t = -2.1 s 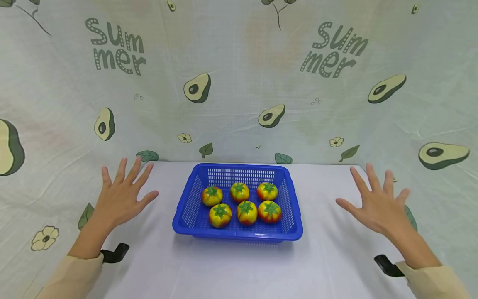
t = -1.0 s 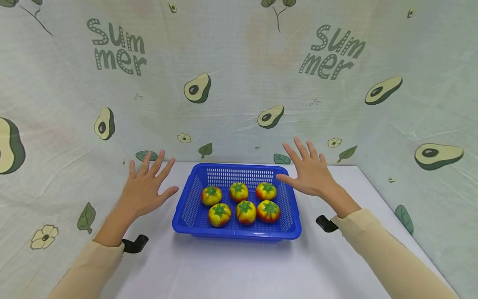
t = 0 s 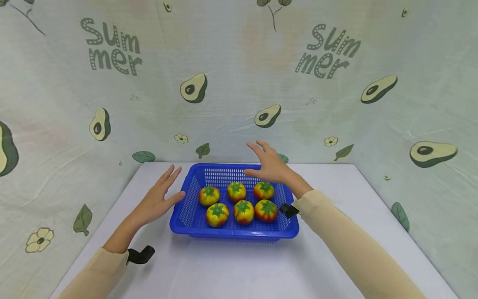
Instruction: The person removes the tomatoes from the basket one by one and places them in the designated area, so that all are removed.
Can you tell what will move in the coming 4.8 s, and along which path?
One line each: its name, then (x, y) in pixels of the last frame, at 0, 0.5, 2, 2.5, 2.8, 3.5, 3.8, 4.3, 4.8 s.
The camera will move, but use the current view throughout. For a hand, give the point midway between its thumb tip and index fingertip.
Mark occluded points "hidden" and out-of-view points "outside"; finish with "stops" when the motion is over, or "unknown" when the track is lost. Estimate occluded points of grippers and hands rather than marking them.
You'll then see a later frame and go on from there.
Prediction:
yellow-red tomato: (209, 196) (209, 196) (209, 196) (209, 196) (209, 196) (207, 196) (207, 195) (212, 188) (232, 178)
left hand: (180, 182) (184, 189) (184, 204) stops
right hand: (247, 158) (235, 164) (210, 183) (204, 190) (204, 192) (203, 197) (204, 197) (209, 190) (230, 179)

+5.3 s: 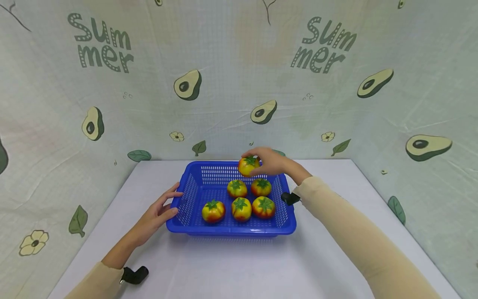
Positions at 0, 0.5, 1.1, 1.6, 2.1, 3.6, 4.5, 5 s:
yellow-red tomato: (249, 166) (263, 160) (287, 158) (301, 163) (306, 169) (308, 182) stops
right hand: (247, 167) (262, 161) (286, 158) (301, 162) (306, 168) (309, 182) stops

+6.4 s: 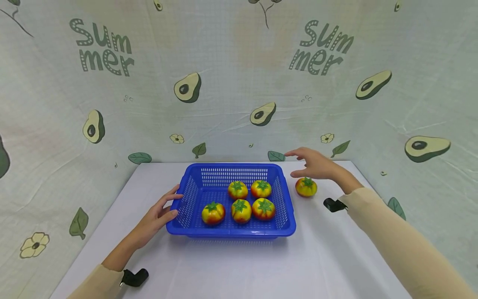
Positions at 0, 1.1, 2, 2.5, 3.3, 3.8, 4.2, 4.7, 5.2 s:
right hand: (290, 166) (250, 172) (236, 182) (235, 185) (233, 191) (232, 194) (232, 195) (233, 193) (238, 185)

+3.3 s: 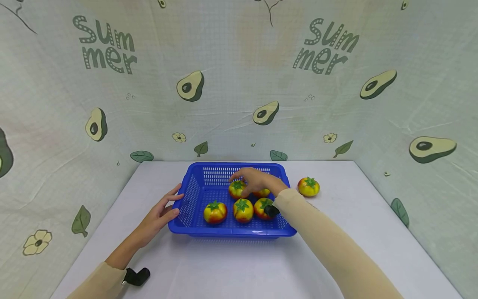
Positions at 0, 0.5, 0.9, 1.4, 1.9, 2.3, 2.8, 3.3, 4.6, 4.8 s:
yellow-red tomato: (238, 190) (237, 190) (237, 190) (237, 189) (243, 181) (256, 172) (277, 167) (302, 167) (331, 178) (331, 181)
right hand: (236, 190) (234, 194) (234, 194) (235, 193) (240, 185) (254, 175) (277, 170) (303, 169) (332, 180) (333, 183)

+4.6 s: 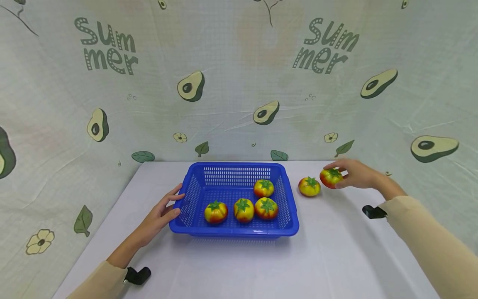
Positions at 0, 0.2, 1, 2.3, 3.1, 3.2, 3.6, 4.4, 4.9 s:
yellow-red tomato: (332, 178) (332, 181) (335, 187) stops
right hand: (333, 180) (334, 182) (337, 188) (335, 189) (324, 177) (318, 175) (296, 174) (269, 186) (264, 192)

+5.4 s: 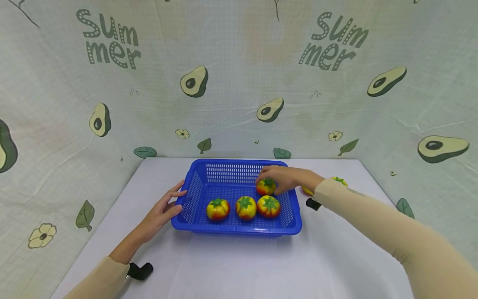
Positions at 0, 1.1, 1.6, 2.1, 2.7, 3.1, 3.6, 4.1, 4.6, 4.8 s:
yellow-red tomato: (267, 187) (264, 187) (266, 179) (281, 166) (312, 166) (335, 169) (352, 174) (360, 178) (362, 184) (362, 185)
right hand: (267, 193) (261, 193) (263, 185) (279, 169) (312, 169) (335, 173) (354, 178) (361, 182) (364, 188) (364, 189)

